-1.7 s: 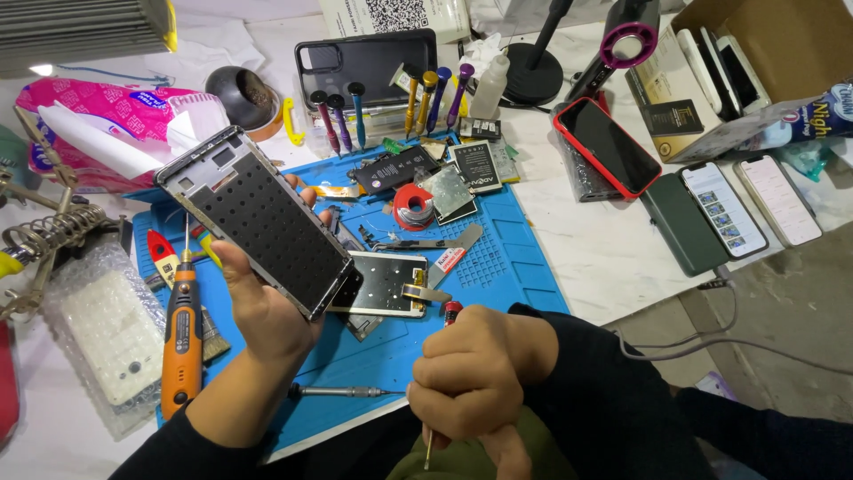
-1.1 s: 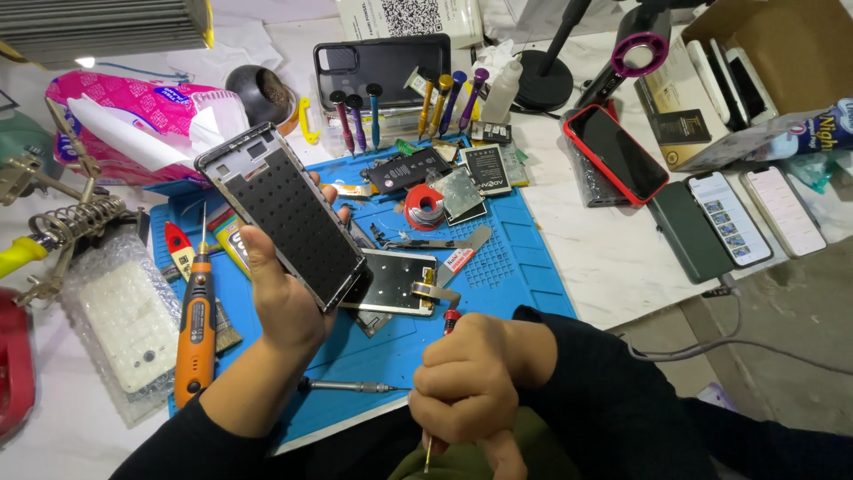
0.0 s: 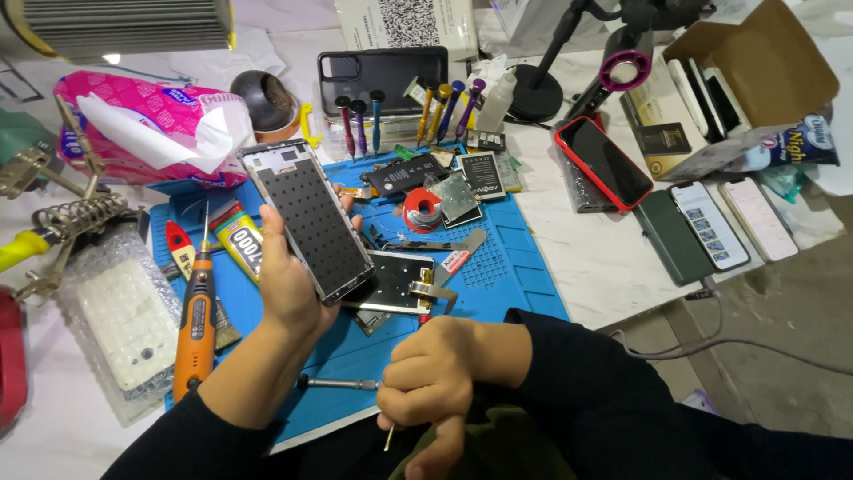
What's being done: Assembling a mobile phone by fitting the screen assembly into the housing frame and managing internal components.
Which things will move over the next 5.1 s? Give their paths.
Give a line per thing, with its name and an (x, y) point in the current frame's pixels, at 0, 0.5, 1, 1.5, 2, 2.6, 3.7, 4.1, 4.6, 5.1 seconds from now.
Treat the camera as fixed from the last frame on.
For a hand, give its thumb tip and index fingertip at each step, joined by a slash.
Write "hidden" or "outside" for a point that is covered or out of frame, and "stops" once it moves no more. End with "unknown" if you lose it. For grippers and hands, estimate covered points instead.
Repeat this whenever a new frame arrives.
black phone housing frame: (309, 221) (307, 222) (338, 227) (336, 224) (336, 221) (296, 210) (283, 212) (285, 216) (278, 212) (279, 222)
small red-handled screwdriver: (407, 380) (386, 393) (374, 392) (371, 410) (409, 358) (388, 253) (384, 255) (386, 257) (382, 257) hidden
left hand: (263, 207)/(331, 188) (265, 214)/(332, 188) (301, 209)/(353, 189) (302, 209)/(334, 178) (313, 238)/(339, 188) (269, 232)/(287, 175) (252, 247)/(259, 171) (254, 248)/(267, 178) (253, 252)/(262, 183) (261, 259)/(253, 188)
right hand: (381, 420)/(407, 466) (356, 428)/(361, 470) (347, 410)/(325, 461) (369, 422)/(372, 359) (365, 457)/(368, 438) (385, 252)/(362, 217) (379, 257)/(354, 251) (374, 255)/(362, 256) stops

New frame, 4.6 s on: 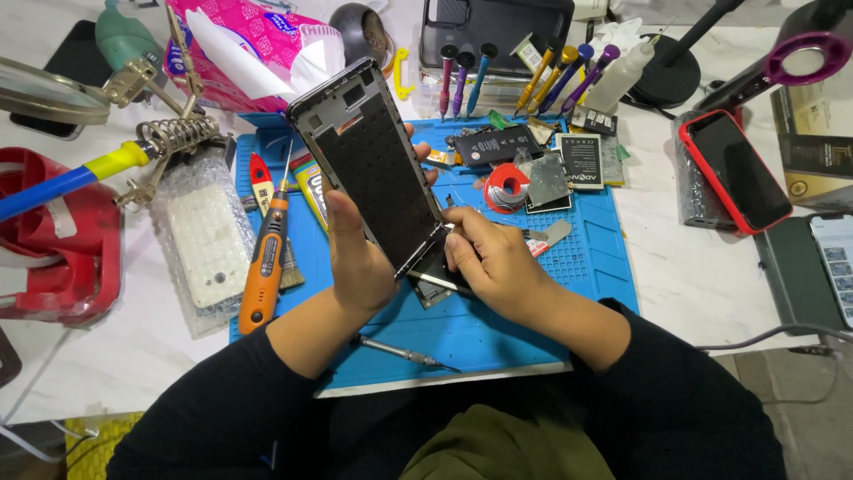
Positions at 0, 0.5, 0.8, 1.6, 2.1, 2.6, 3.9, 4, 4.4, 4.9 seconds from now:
black phone housing frame: (368, 169) (368, 181) (368, 189) (365, 183) (375, 174) (400, 184) (436, 200) (431, 198) (407, 187) (418, 191)
small red-handled screwdriver: (460, 235) hidden hidden (485, 227) (466, 235) hidden (497, 214) (500, 202) hidden hidden
left hand: (336, 208)/(356, 133) (345, 218)/(348, 138) (348, 233)/(336, 148) (340, 215)/(338, 148) (338, 199)/(357, 126) (366, 211)/(388, 137) (420, 248)/(432, 173) (410, 237)/(429, 167) (378, 201)/(409, 148) (382, 200)/(420, 151)
right hand: (451, 234)/(437, 228) (454, 230)/(438, 226) (458, 229)/(445, 217) (479, 212)/(466, 204) (463, 229)/(447, 209) (471, 220)/(459, 194) (491, 196)/(478, 188) (497, 188)/(485, 180) (480, 207)/(474, 199) (486, 207)/(472, 191)

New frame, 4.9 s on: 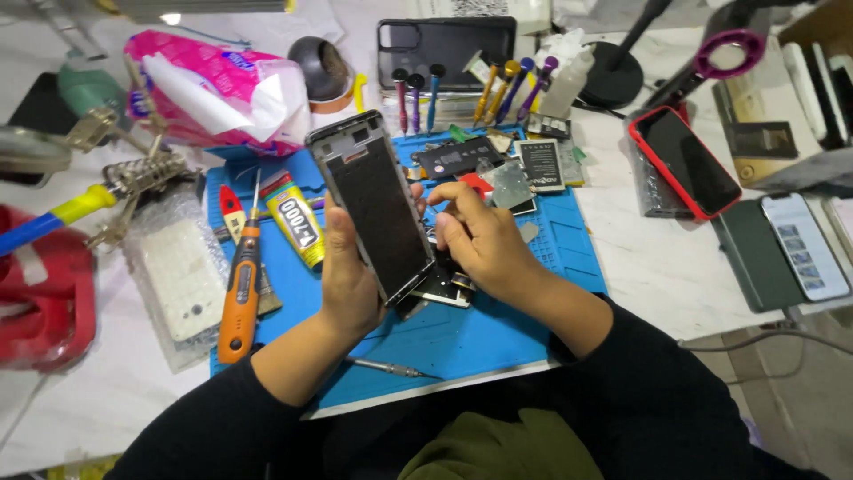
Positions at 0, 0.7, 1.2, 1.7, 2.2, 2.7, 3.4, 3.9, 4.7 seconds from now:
black phone housing frame: (373, 208) (366, 205) (368, 205) (365, 204) (381, 212) (367, 203) (386, 202) (413, 205) (411, 208)
left hand: (338, 220)/(371, 170) (340, 221)/(366, 173) (338, 217)/(368, 166) (328, 212)/(363, 164) (342, 212)/(379, 163) (335, 217)/(363, 162) (373, 225)/(367, 162) (424, 258)/(376, 164) (433, 263)/(378, 163)
right hand: (444, 216)/(430, 203) (463, 226)/(479, 174) (442, 223)/(427, 186) (437, 221)/(432, 196) (452, 194)/(447, 190) (435, 227)/(417, 198) (436, 228)/(417, 208) (438, 221)/(424, 200) (437, 224)/(423, 204)

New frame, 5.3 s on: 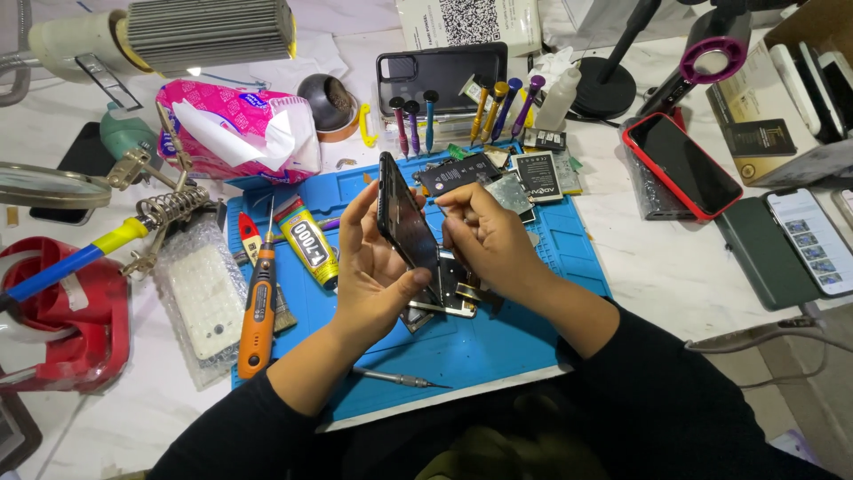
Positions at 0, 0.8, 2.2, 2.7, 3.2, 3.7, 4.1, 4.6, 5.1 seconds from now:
black phone housing frame: (407, 224) (418, 229) (425, 231) (423, 227) (401, 233) (403, 238) (407, 237) (406, 223) (395, 212)
left hand: (435, 274)/(376, 182) (443, 283)/(392, 191) (448, 286)/(412, 211) (449, 286)/(408, 204) (388, 237)/(385, 190) (374, 231)/(397, 195) (387, 237)/(405, 194) (414, 251)/(395, 185) (399, 238)/(378, 179)
right hand: (450, 219)/(436, 202) (441, 227)/(433, 217) (443, 231)/(435, 221) (455, 218)/(446, 209) (450, 217)/(437, 202) (467, 231)/(470, 235) (451, 212)/(450, 184) (440, 225)/(428, 205) (431, 222)/(417, 200)

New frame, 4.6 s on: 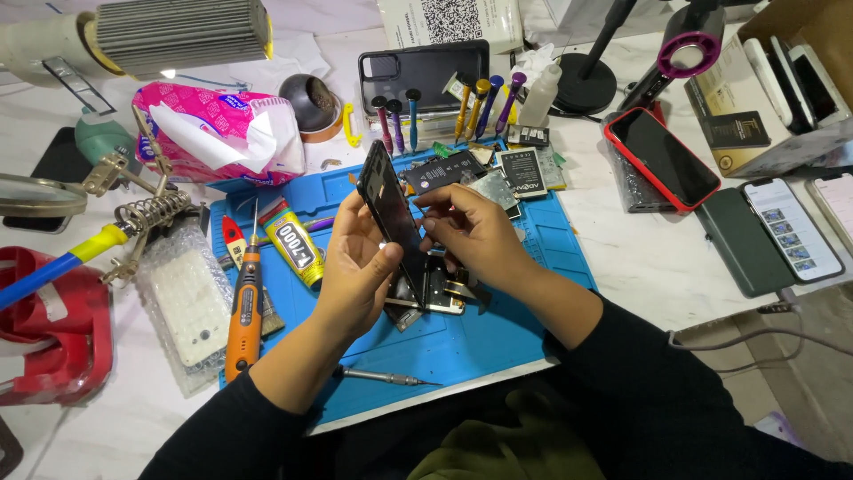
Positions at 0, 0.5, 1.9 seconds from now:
left hand: (402, 249)/(381, 184) (387, 236)/(364, 178) (424, 283)/(390, 224)

